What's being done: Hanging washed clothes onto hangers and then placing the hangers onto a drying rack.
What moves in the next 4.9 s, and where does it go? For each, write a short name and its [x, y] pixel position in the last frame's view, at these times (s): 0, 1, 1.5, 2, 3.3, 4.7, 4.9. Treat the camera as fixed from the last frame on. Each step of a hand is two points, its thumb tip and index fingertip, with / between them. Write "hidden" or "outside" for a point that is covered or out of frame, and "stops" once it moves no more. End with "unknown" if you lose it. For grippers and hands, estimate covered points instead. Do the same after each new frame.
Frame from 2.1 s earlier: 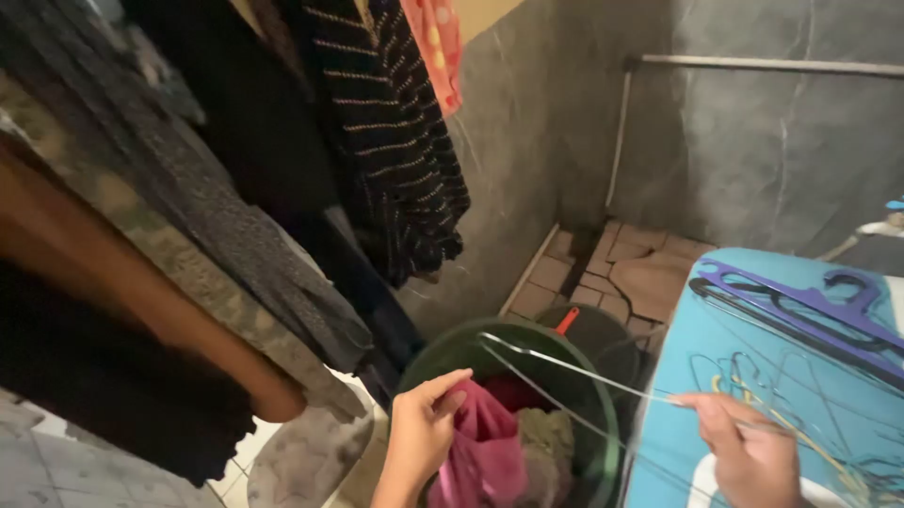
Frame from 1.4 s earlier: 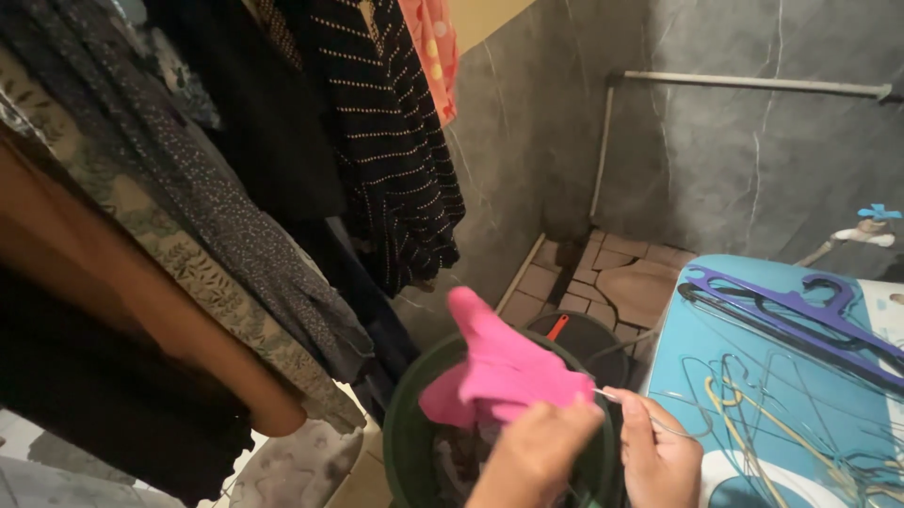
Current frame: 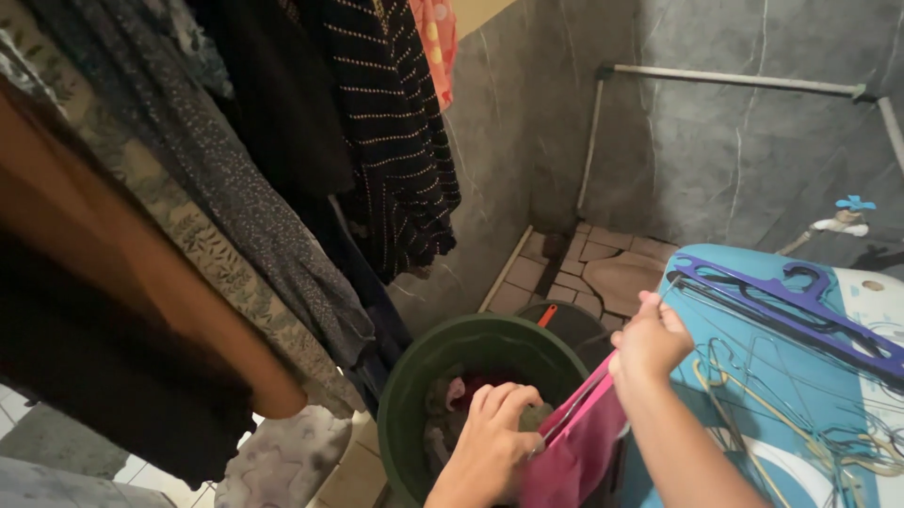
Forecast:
pink shirt: [576, 444] [550, 438] [551, 431] [574, 408] [476, 402] hidden outside
silver wire hanger: [593, 391] [565, 366] [583, 348] [604, 331] [439, 327] hidden hidden
left hand: [530, 457]/[536, 447] [518, 436]/[519, 427] [483, 399]/[465, 367] [478, 393]/[465, 353] [395, 364]/[393, 363] unknown
right hand: [653, 292]/[639, 294] [581, 308]/[567, 312] [587, 340]/[570, 339] [616, 322]/[605, 332] [572, 363]/[560, 335] unknown

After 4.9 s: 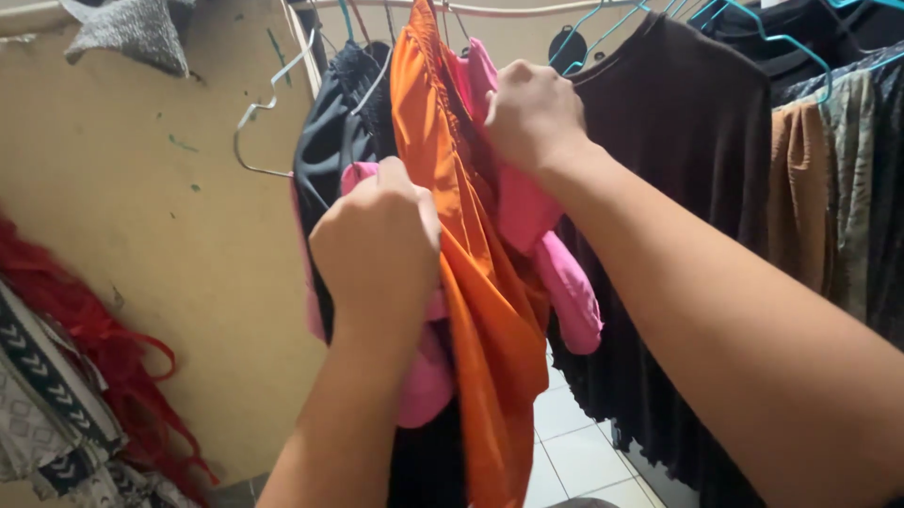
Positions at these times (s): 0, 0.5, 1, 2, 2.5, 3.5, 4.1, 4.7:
left hand: [410, 182]/[399, 200] [499, 248]/[466, 209] outside/[815, 495] outside outside outside outside outside
right hand: [500, 94]/[510, 99] [566, 246]/[605, 171] outside outside outside outside outside outside

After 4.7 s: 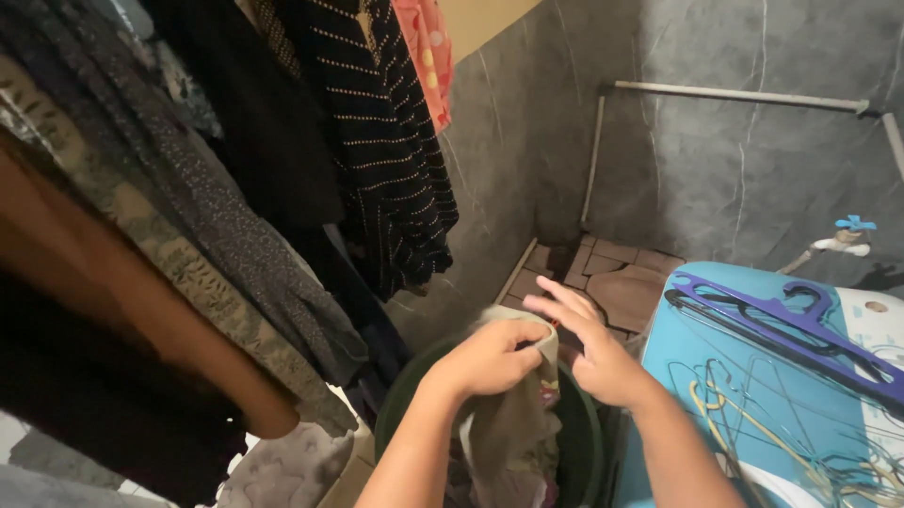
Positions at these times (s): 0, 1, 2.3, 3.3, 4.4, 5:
olive green garment with yellow tag: [506, 409] [516, 410] [535, 407] [510, 408] [493, 395] [505, 390]
left hand: [534, 359]/[547, 356] [511, 342]/[518, 324] [486, 357]/[507, 355] [462, 372]/[467, 366] [478, 362]/[463, 333] [479, 382]/[522, 371]
right hand: [559, 352]/[530, 304] [621, 338]/[623, 325] [575, 363]/[602, 314] [607, 355]/[591, 358] [549, 402]/[540, 398] [583, 402]/[601, 391]

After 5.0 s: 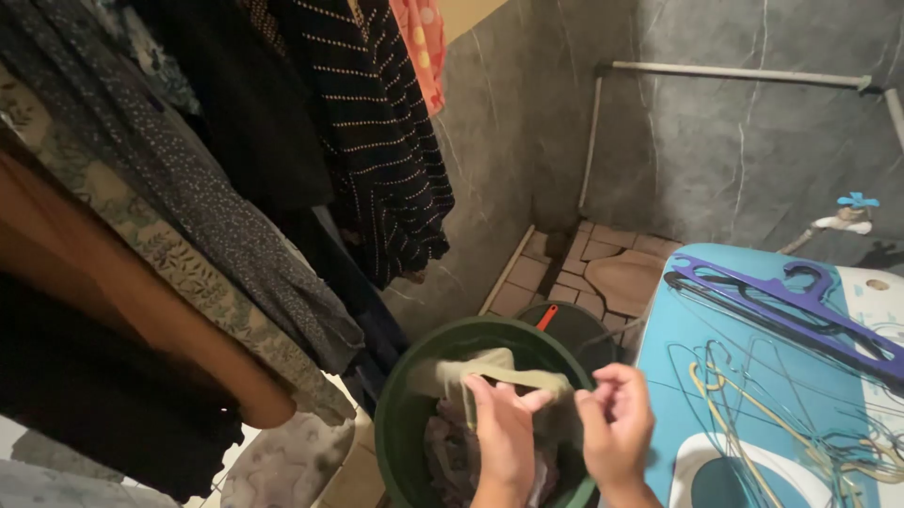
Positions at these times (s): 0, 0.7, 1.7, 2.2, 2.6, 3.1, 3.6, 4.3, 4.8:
olive green garment with yellow tag: [501, 384] [509, 396] [550, 446] [530, 442] [531, 430] [537, 443] [559, 417] [501, 436] [570, 417]
left hand: [475, 378]/[518, 365] [467, 395]/[496, 365] [528, 433]/[504, 399] [517, 426]/[531, 399] [485, 408]/[485, 388] [523, 438]/[540, 407] [513, 423]/[503, 404] [457, 411]/[498, 389] [492, 466]/[490, 433]
right hand: [582, 393]/[598, 380] [551, 390]/[552, 373] [591, 426]/[571, 421] [567, 402]/[552, 377] [562, 405]/[534, 383] [559, 414]/[552, 386] [596, 391]/[564, 345] [558, 412]/[558, 381] [621, 362]/[608, 364]

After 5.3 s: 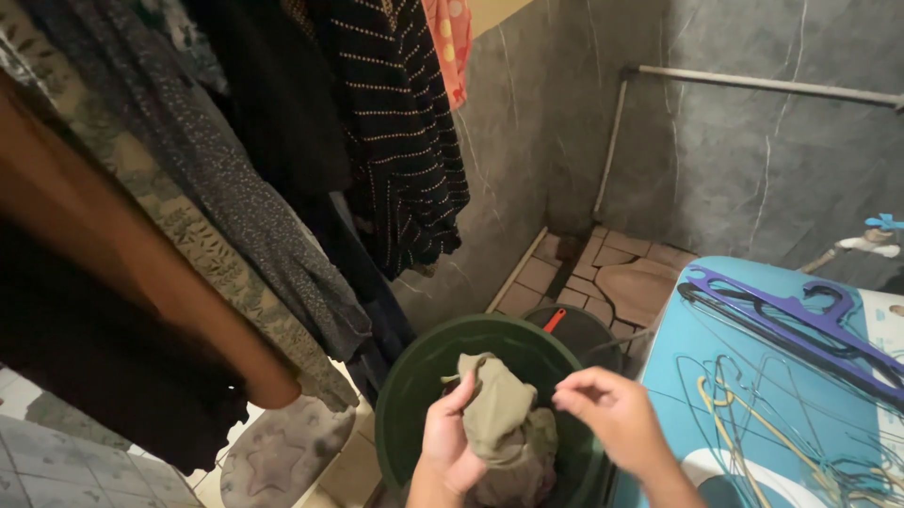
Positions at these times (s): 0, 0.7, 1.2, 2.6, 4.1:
olive green garment with yellow tag: [501, 421] [528, 418] [523, 392] [524, 419] [640, 415]
left hand: [466, 374]/[504, 373] [495, 369]/[526, 368] [460, 375]/[449, 344] [480, 370]/[518, 376] [364, 394]/[373, 418]
right hand: [570, 392]/[568, 387] [548, 406]/[529, 393] [562, 354]/[535, 343] [536, 434]/[524, 386] [738, 326]/[722, 325]

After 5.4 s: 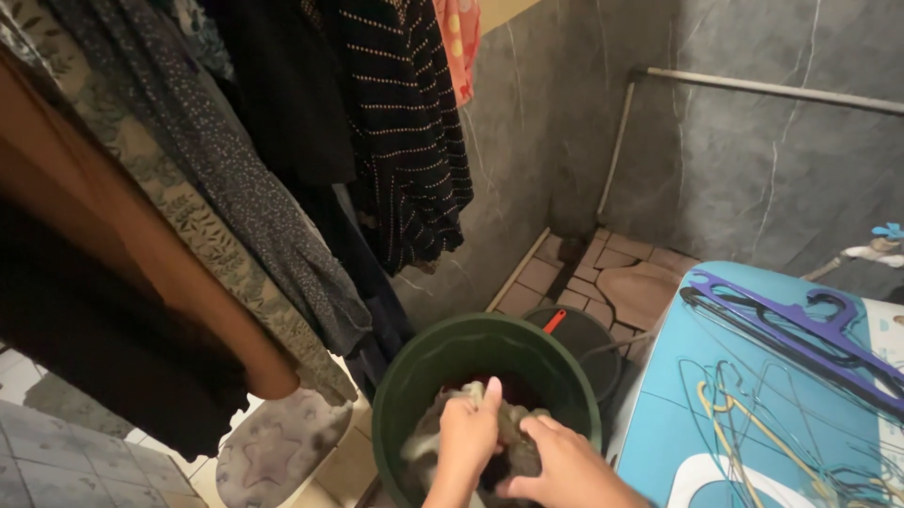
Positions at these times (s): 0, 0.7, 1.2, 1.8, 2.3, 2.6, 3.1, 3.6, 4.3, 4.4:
olive green garment with yellow tag: [501, 437] [560, 410] [527, 439] [515, 422] [558, 436] [561, 430] [544, 431] [551, 433] [563, 443] [557, 452]
left hand: [497, 381]/[498, 425] [556, 442]/[526, 373] [472, 404]/[479, 390] [449, 404]/[447, 409] [555, 425]/[509, 400] [518, 403]/[484, 401] [527, 429]/[493, 403] [552, 458]/[503, 410] [542, 432]/[508, 397] [526, 422]/[502, 365]
right hand: [508, 487]/[522, 441] [569, 385]/[567, 390] [585, 446]/[576, 370] [621, 392]/[610, 381] [611, 383]/[592, 370] [643, 388]/[610, 360] [568, 436]/[572, 419] [609, 408]/[598, 399] [601, 424]/[592, 433] [605, 421]/[608, 435]

